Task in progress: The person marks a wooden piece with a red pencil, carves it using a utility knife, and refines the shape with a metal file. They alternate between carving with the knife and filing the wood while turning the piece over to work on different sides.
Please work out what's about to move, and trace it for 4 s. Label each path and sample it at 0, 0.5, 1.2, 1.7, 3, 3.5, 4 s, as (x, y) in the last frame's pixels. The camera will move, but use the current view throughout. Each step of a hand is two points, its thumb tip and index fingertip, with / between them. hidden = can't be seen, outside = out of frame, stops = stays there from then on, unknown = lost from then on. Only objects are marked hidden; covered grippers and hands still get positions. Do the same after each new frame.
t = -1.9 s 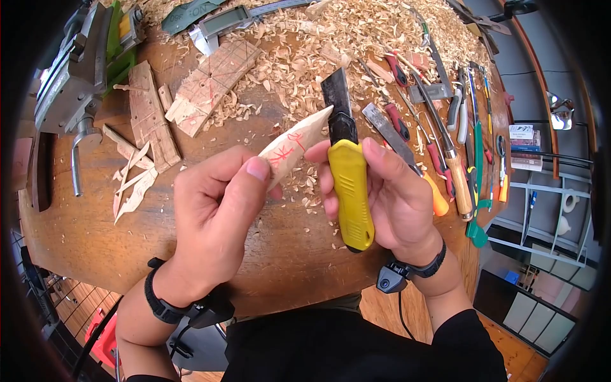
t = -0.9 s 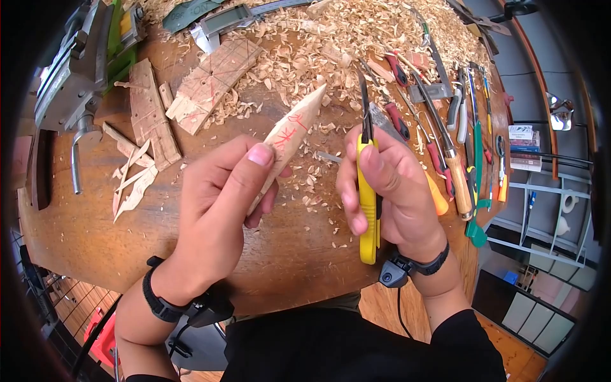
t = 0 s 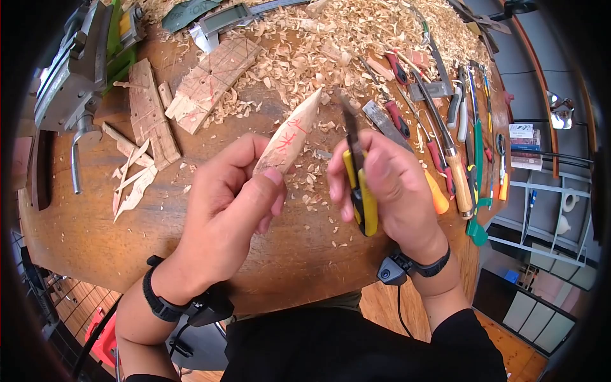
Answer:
pointed wooden piece with red marks: (285, 145) (287, 147) (284, 156) (286, 155) (270, 157) (308, 180) (312, 189)
yellow utility knife: (356, 167) (343, 174) (342, 179) (343, 182) (375, 160) stops
left hand: (274, 166)/(290, 169) (288, 184)/(298, 166) (302, 180)/(295, 184) (310, 177)/(308, 181) (302, 179)/(288, 193) (318, 207)/(309, 207) (316, 214)/(308, 188)
right hand: (374, 149)/(330, 169) (315, 190)/(326, 165) (305, 197)/(321, 167) (306, 199)/(320, 174) (329, 167)/(351, 157) (345, 164)/(331, 160) (339, 176)/(331, 169)

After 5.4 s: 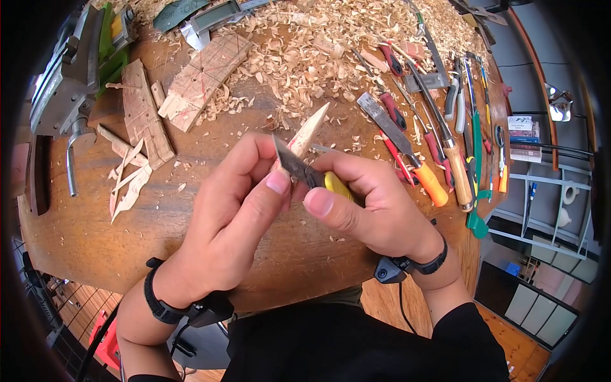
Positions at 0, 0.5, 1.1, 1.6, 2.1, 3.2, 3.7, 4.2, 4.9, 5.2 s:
pointed wooden piece with red marks: (295, 151) (286, 155) (283, 157) (282, 153) (280, 151) (288, 155) (279, 161) (275, 162) (274, 156) (279, 154)
left hand: (284, 175)/(295, 159) (278, 182)/(282, 152) (298, 174)/(291, 161) (302, 173)/(281, 194) (300, 173)/(282, 188) (301, 174)/(300, 155) (307, 178)/(296, 185) (304, 178)/(285, 188) (302, 172)/(279, 191) (301, 172)/(293, 170)
right hand: (301, 202)/(300, 190) (294, 213)/(301, 204) (295, 209)/(309, 197) (294, 203)/(313, 188) (300, 192)/(319, 181) (294, 211)/(309, 193) (297, 204)/(316, 185) (298, 203)/(316, 184) (296, 196)/(318, 182) (299, 193)/(317, 180)

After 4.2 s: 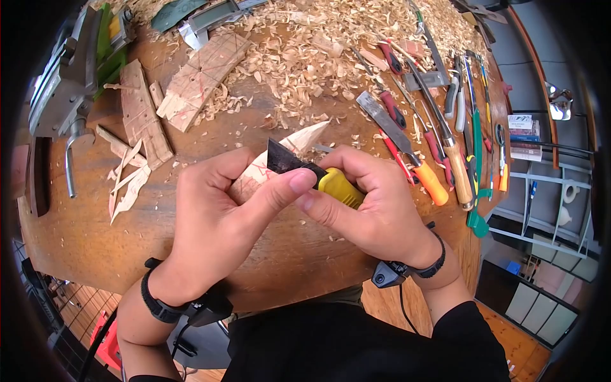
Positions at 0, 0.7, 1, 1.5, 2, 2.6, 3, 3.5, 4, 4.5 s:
left hand: (303, 177)/(284, 188) (301, 171)/(278, 191) (300, 172)/(292, 170) (293, 177)/(288, 177) (299, 177)/(289, 183) (298, 181)/(294, 186) (298, 181)/(297, 180) (297, 179)/(295, 182) stops

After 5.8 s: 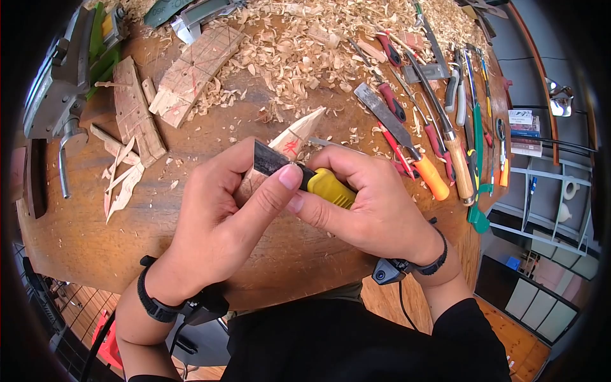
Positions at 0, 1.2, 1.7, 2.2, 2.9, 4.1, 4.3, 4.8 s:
pointed wooden piece with red marks: (276, 157) (277, 157) (275, 156) (275, 156) (276, 148) (276, 133) (281, 138) (287, 141)
left hand: (294, 173)/(290, 180) (298, 171)/(288, 184) (298, 168)/(285, 187) (296, 167)/(281, 191) (298, 170)/(288, 185) (270, 144)/(286, 140) (270, 145)/(288, 139) (298, 163)/(288, 162)
right hand: (287, 205)/(306, 186) (285, 204)/(305, 183) (286, 195)/(307, 186) (288, 190)/(305, 190) (295, 188)/(301, 195) (305, 202)/(296, 199) (302, 207)/(298, 205) (308, 207)/(311, 215)

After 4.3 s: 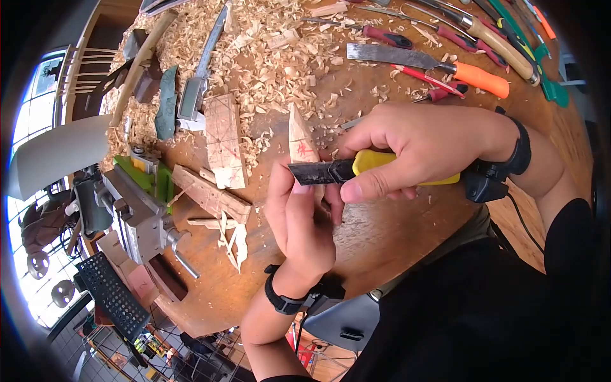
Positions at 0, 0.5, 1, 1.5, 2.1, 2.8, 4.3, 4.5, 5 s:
pointed wooden piece with red marks: (305, 158) (313, 154) (317, 157) (319, 161) (316, 168) (324, 170) (335, 164) (338, 167) (335, 174)
yellow utility knife: (370, 165) (376, 164) (378, 164) (378, 163) (377, 161) (378, 172) (382, 177) stops
left hand: (298, 171)/(314, 151) (330, 167)/(328, 167) (328, 168)/(332, 169) (341, 170)/(338, 165) (340, 175)/(337, 174) (345, 179)/(335, 185) (348, 175)/(340, 170) (347, 180)/(342, 181) (348, 184)/(338, 184)
right hand: (348, 204)/(359, 193) (355, 200)/(374, 196) (356, 193)/(375, 192) (357, 195)/(379, 187) (352, 191)/(381, 178) (357, 201)/(379, 188) (360, 204)/(377, 191) (358, 211)/(385, 195) (358, 202)/(365, 189)

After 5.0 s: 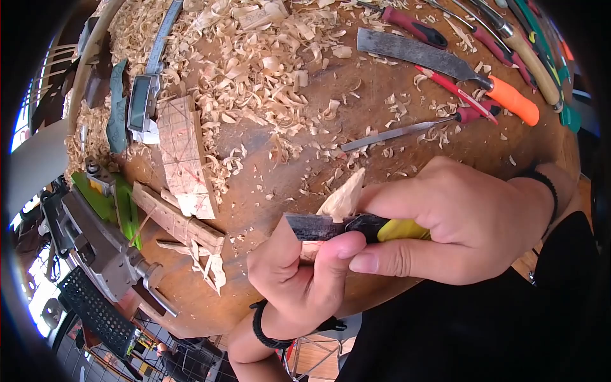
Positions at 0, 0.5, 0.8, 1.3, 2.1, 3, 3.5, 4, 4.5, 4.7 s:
pointed wooden piece with red marks: (332, 216) (336, 210) (333, 214) (340, 211) (331, 209) (338, 211) (330, 212) (315, 211) (316, 213) (316, 217)
left hand: (350, 234)/(335, 227) (346, 235)/(339, 228) (351, 235)/(338, 226) (357, 242)/(341, 213) (353, 234)/(333, 221) (359, 240)/(336, 222) (355, 232)/(333, 232) (358, 243)/(324, 223) (364, 247)/(328, 229) (361, 247)/(327, 230)
right hand: (365, 270)/(370, 241) (366, 273)/(372, 247) (365, 273)/(359, 239) (369, 285)/(368, 260) (366, 272)/(369, 243) (369, 279)/(377, 257) (364, 273)/(383, 248) (370, 277)/(381, 249) (373, 279)/(379, 253) (374, 282)/(383, 257)

